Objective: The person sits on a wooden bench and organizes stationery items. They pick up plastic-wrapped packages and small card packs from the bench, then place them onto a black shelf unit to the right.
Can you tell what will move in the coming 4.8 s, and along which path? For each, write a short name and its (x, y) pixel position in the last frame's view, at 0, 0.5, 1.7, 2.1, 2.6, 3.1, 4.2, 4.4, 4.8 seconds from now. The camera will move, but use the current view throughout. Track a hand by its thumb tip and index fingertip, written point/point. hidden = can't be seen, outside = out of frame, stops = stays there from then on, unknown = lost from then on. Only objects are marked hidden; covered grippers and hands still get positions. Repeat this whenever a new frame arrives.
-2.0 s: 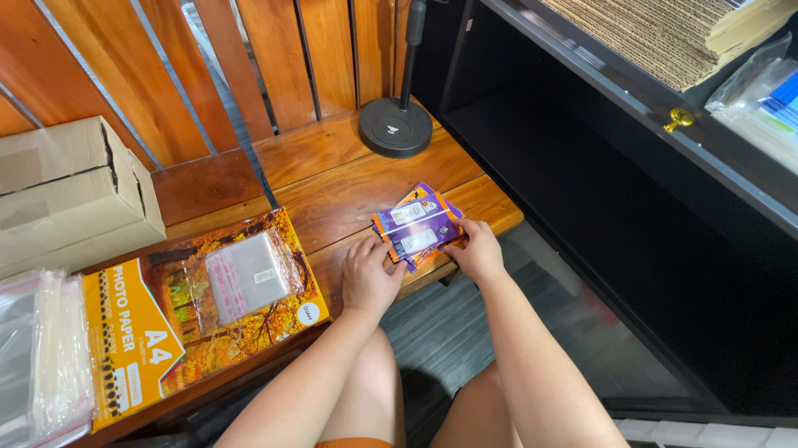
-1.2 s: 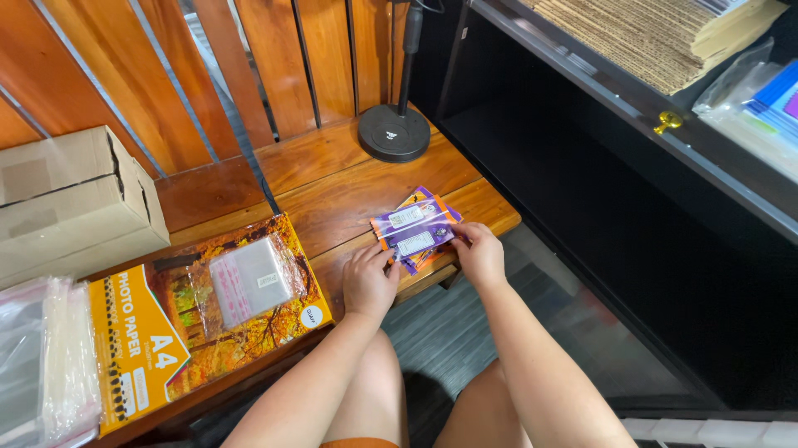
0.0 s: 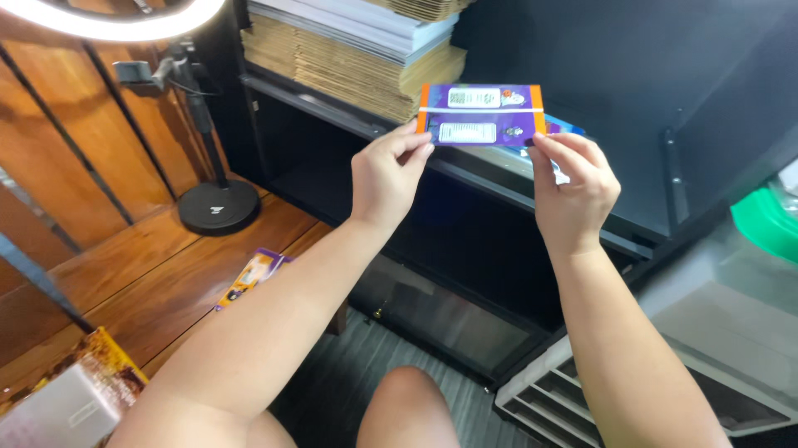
purple packet with orange ends and white labels: (481, 115) (522, 100) (503, 116) stops
yellow-orange packet with purple ends and white labels: (251, 277) (251, 277) (251, 277) (251, 277) (251, 277) (237, 294) (227, 297) stops
left hand: (431, 147)/(429, 132) (482, 108)/(489, 98) (436, 134)/(437, 119) (286, 217)/(283, 208) (246, 335)/(237, 328) (267, 348)/(241, 325) (232, 331)/(205, 315) stops
right hand: (535, 145)/(536, 138) (567, 136)/(573, 126) (542, 151)/(545, 136) (408, 213)/(403, 208) (312, 277)/(308, 262) (292, 295)/(290, 264) (284, 304)/(281, 293) stops

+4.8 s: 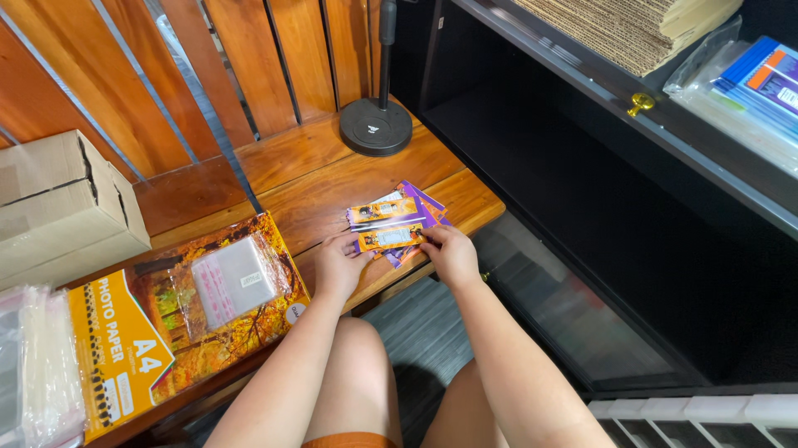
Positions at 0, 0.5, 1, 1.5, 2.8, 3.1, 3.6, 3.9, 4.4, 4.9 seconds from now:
yellow-orange packet with purple ends and white labels: (387, 225) (388, 226) (392, 223) (435, 188) outside (797, 96) (794, 101) (775, 84) stops
left hand: (374, 253)/(357, 233) (374, 254)/(360, 237) (376, 253)/(364, 236) (413, 222)/(404, 203) outside outside outside (713, 104)/(731, 78) (453, 174)/(452, 158) (368, 260)/(363, 250)
right hand: (421, 246)/(422, 232) (422, 245)/(424, 233) (425, 242)/(427, 231) (481, 216)/(484, 205) outside outside outside outside (556, 194)/(554, 186) (431, 234)/(435, 213)

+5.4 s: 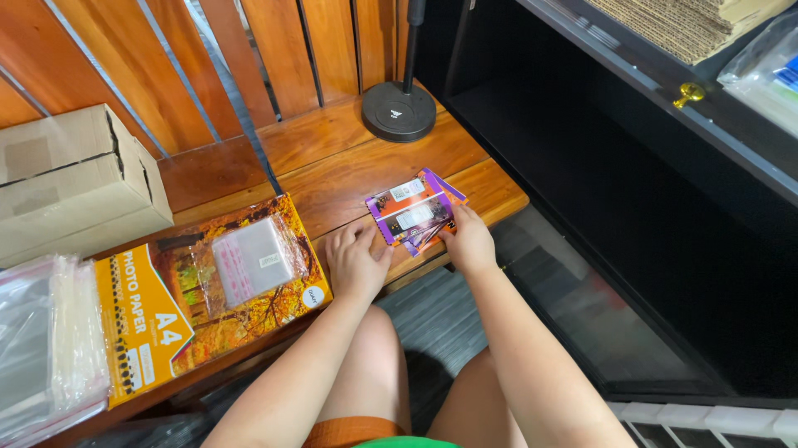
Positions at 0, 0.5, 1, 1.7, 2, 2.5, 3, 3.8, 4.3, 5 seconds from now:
orange and black packet with purple ends and white labels: (409, 208) (409, 208) (410, 208) (410, 204) (404, 205) (403, 206) (404, 207) (429, 192) (584, 142) outside
left hand: (391, 250)/(373, 228) (392, 248)/(377, 229) (392, 249)/(377, 228) (385, 235)/(377, 220) (386, 237)/(376, 221) (386, 236)/(377, 221) (383, 237)/(377, 222) (403, 222)/(398, 210) (566, 178)/(557, 173) outside
right hand: (439, 234)/(452, 207) (441, 232)/(449, 208) (441, 235)/(450, 209) (452, 228)/(452, 210) (444, 228)/(444, 216) (441, 230)/(442, 221) (438, 233)/(440, 223) (474, 222)/(476, 213) (677, 201)/(696, 199) outside

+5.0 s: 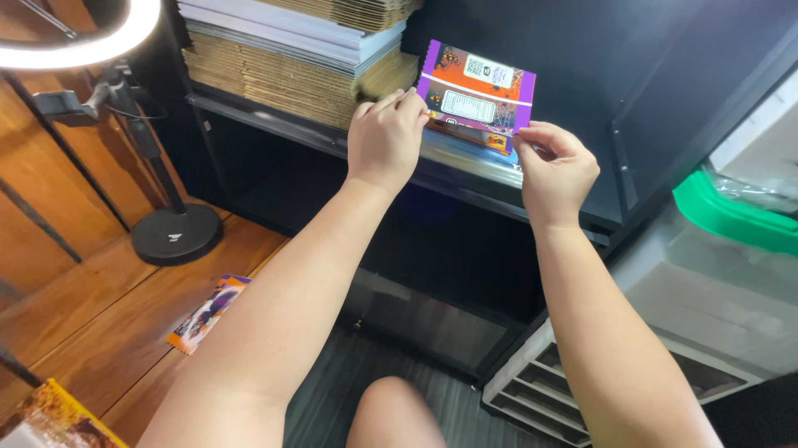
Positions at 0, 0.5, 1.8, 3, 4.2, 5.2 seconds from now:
orange and black packet with purple ends and white labels: (475, 92) (479, 102) (467, 117) stops
left hand: (426, 117)/(418, 113) (436, 120)/(437, 118) (296, 263)/(278, 242) (207, 367)/(184, 355) (201, 363)/(188, 353) (199, 358)/(189, 350)
right hand: (515, 140)/(521, 130) (516, 143)/(520, 131) (385, 207)/(385, 200) (255, 326)/(254, 300) (257, 322)/(258, 313) (257, 317)/(256, 315)

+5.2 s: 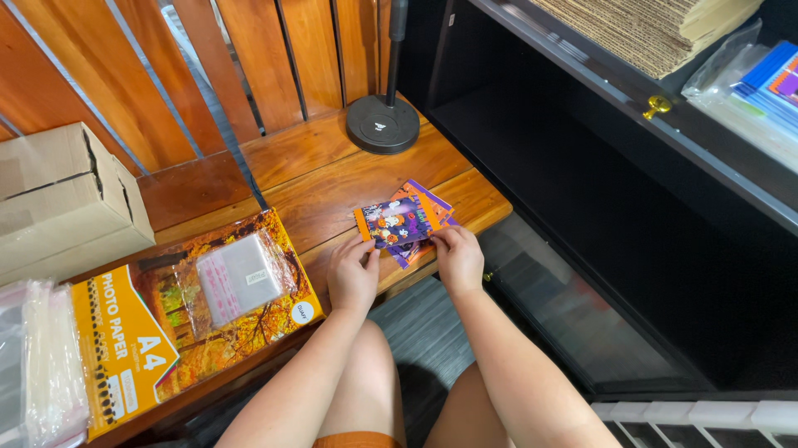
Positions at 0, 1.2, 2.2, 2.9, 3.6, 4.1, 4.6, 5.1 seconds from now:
purple ghost-print packet with orange ends: (395, 221) (764, 96) outside outside (793, 88) stops
left hand: (378, 251)/(373, 241) (687, 118)/(697, 93) outside outside (414, 230)/(410, 215) (392, 267)/(385, 252) (397, 268)/(377, 243) (382, 250)/(366, 224)
right hand: (435, 238)/(435, 235) outside outside outside (535, 205)/(533, 197) (441, 234)/(446, 209) (436, 232)/(434, 208) (435, 242)/(442, 223)

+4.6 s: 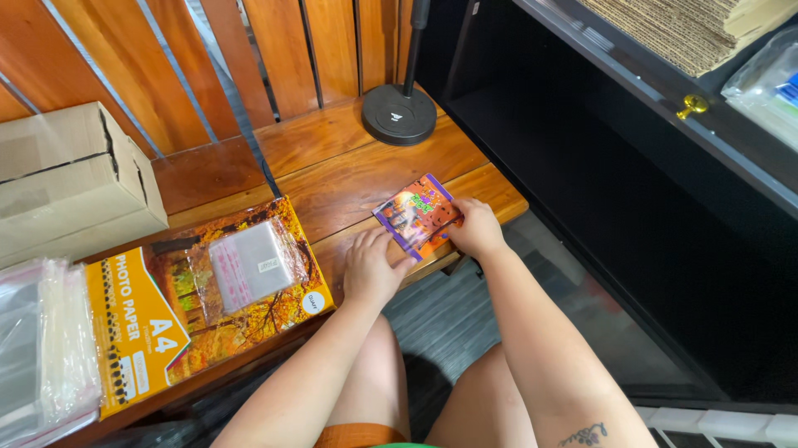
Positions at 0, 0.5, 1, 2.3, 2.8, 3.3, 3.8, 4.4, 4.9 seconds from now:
orange haunted-house packet with purple ends: (418, 214) (418, 212) (413, 210) (407, 207) (423, 199) (597, 136) outside outside outside
left hand: (413, 262)/(394, 236) (398, 243)/(383, 216) (388, 236)/(378, 216) (383, 231)/(376, 217) (397, 226)/(389, 211) (526, 166)/(528, 149) outside outside outside
right hand: (453, 227)/(451, 202) (452, 237)/(460, 218) (447, 236)/(452, 224) (446, 230)/(448, 222) (468, 221)/(467, 214) (661, 182)/(666, 180) outside outside outside

